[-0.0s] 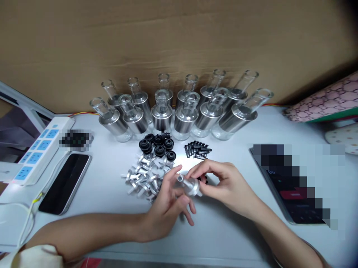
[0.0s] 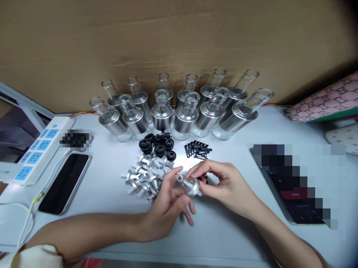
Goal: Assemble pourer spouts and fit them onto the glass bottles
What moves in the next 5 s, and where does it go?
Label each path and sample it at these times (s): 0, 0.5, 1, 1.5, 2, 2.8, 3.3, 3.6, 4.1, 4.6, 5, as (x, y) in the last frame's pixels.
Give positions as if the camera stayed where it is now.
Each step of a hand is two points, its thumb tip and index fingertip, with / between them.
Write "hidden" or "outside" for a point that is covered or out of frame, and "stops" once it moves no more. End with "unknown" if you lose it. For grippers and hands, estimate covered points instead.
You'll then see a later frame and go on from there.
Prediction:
silver pourer spout: (191, 185) (188, 191) (184, 191) (187, 187) (187, 188) (187, 185) (187, 184) (188, 185) (189, 187) (192, 187) (201, 189)
small black sealing ring: hidden hidden hidden hidden hidden (198, 164) (196, 168) (196, 169) (199, 172) (200, 173) hidden
left hand: (188, 195)/(181, 170) (186, 198)/(182, 188) (186, 201)/(183, 193) (190, 203)/(187, 189) (190, 205)/(188, 189) (187, 200)/(189, 185) (187, 200)/(189, 186) (187, 199)/(190, 185) (188, 202)/(193, 188) (190, 204)/(194, 188) (198, 212)/(201, 179)
right hand: (195, 179)/(193, 181) (192, 194)/(191, 188) (189, 195)/(188, 193) (208, 168)/(204, 171) (198, 188)/(195, 187) (201, 166)/(197, 165) (196, 170)/(197, 166) (195, 170)/(196, 169) (199, 166)/(183, 168) (201, 167)/(189, 173) (211, 174)/(197, 180)

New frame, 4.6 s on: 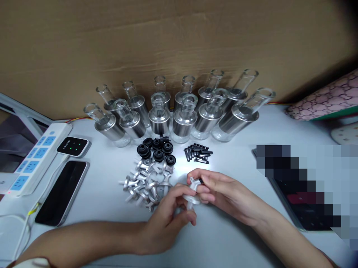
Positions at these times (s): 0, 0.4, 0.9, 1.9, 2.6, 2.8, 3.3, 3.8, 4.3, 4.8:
silver pourer spout: (192, 196) (201, 200) (202, 188) (199, 178) (199, 170) (199, 171) (195, 173) (199, 177) (198, 180) (197, 183)
black ribbed rubber stopper: hidden hidden (163, 142) (174, 157) (184, 181) (183, 175) (184, 174) (188, 180) (188, 182) (189, 185)
left hand: (191, 214)/(195, 196) (200, 224)/(202, 188) (168, 157)/(166, 142) (170, 167)/(171, 160) (170, 179)/(183, 179) (169, 176)/(184, 176) (176, 175)/(180, 169) (177, 181)/(185, 180) (181, 185)/(184, 185) (181, 183)/(181, 187)
right hand: (201, 175)/(189, 180) (212, 183)/(197, 188) (210, 179)/(204, 181) (206, 171)/(202, 172) (207, 163)/(204, 166) (205, 165)/(203, 167) (205, 172)/(201, 170) (203, 174)/(198, 172) (203, 180)/(199, 176) (201, 181)/(199, 180)

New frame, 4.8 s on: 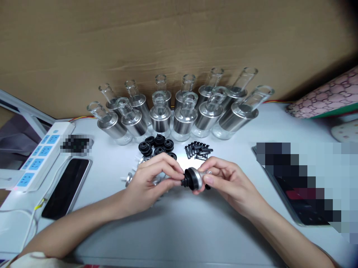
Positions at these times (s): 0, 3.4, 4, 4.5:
silver pourer spout: (197, 178) (182, 161) (183, 164) (183, 170)
black ribbed rubber stopper: (189, 179) (182, 168) (183, 171) (183, 176)
left hand: (182, 178)/(182, 181) (186, 173)/(184, 157) (186, 176)/(186, 161) (182, 182)/(187, 169)

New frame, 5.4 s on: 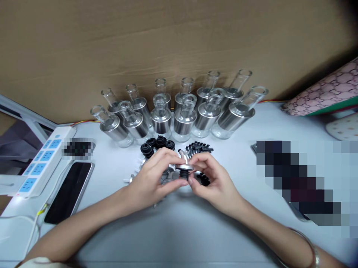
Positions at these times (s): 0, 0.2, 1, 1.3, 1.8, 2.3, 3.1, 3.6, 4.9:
silver pourer spout: (184, 164) (182, 164) (178, 160) (177, 164) (180, 167) (187, 169) (181, 174) stops
black ribbed rubber stopper: (184, 174) (181, 173) (173, 169) (171, 172) (173, 175) (174, 177) (175, 179) stops
black plastic lever cap: hidden hidden (202, 157) (200, 161) (199, 157) (195, 158) (191, 163) (192, 162) (191, 167)
left hand: (187, 182)/(188, 166) (185, 180)/(187, 165) (177, 173)/(184, 164) (176, 172)/(182, 170) (183, 177)/(187, 170) (187, 184)/(195, 176) (185, 184)/(192, 149) (186, 184)/(195, 151) (185, 187)/(192, 159)
right hand: (188, 178)/(191, 167) (187, 177)/(186, 167) (209, 155)/(207, 158) (207, 160)/(204, 164) (208, 161)/(205, 163) (201, 163)/(204, 165) (196, 173)/(199, 175) (199, 170)/(203, 174) (193, 179)/(200, 186)

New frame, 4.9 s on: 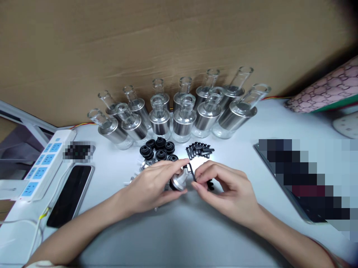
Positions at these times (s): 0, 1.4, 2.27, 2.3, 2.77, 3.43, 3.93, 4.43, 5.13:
silver pourer spout: (180, 179) (186, 195) (209, 164) (209, 164) (225, 166) (255, 107) (295, 136) (219, 158) (204, 145)
black ribbed rubber stopper: (174, 186) (178, 201) (209, 175) (208, 175) hidden hidden hidden hidden (203, 157)
black plastic lever cap: (191, 170) (198, 192) (216, 153) (214, 154) (237, 160) (259, 107) (304, 133) (225, 146) (209, 138)
glass bottle with steel sleeve: (237, 115) (237, 115) (237, 115) (237, 115) (237, 115) (234, 120) (228, 183) (197, 208) (197, 206)
left hand: (185, 191)/(192, 162) (192, 212)/(204, 176) (192, 216)/(207, 208) (198, 228)/(212, 220) (215, 251)/(215, 242) (208, 248)/(220, 237) outside/(193, 173) (215, 261)/(206, 195) (216, 256)/(205, 194)
right hand: (193, 183)/(200, 191) (192, 200)/(189, 192) (218, 152)/(199, 159) (217, 152)/(200, 161) (229, 148)/(236, 174) (242, 105)/(252, 100) (241, 141)/(300, 149) (195, 150)/(199, 165) (192, 115)/(194, 139)

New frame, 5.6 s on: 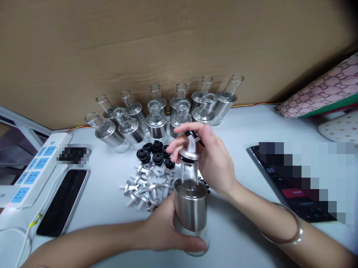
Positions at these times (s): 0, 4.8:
silver pourer spout: (190, 150) (336, 103)
black plastic lever cap: (194, 137) outside
glass bottle with steel sleeve: (191, 208) (254, 163)
left hand: (209, 253)/(198, 194) (202, 235)/(204, 207)
right hand: (200, 121)/(176, 131) (271, 106)/(300, 73)

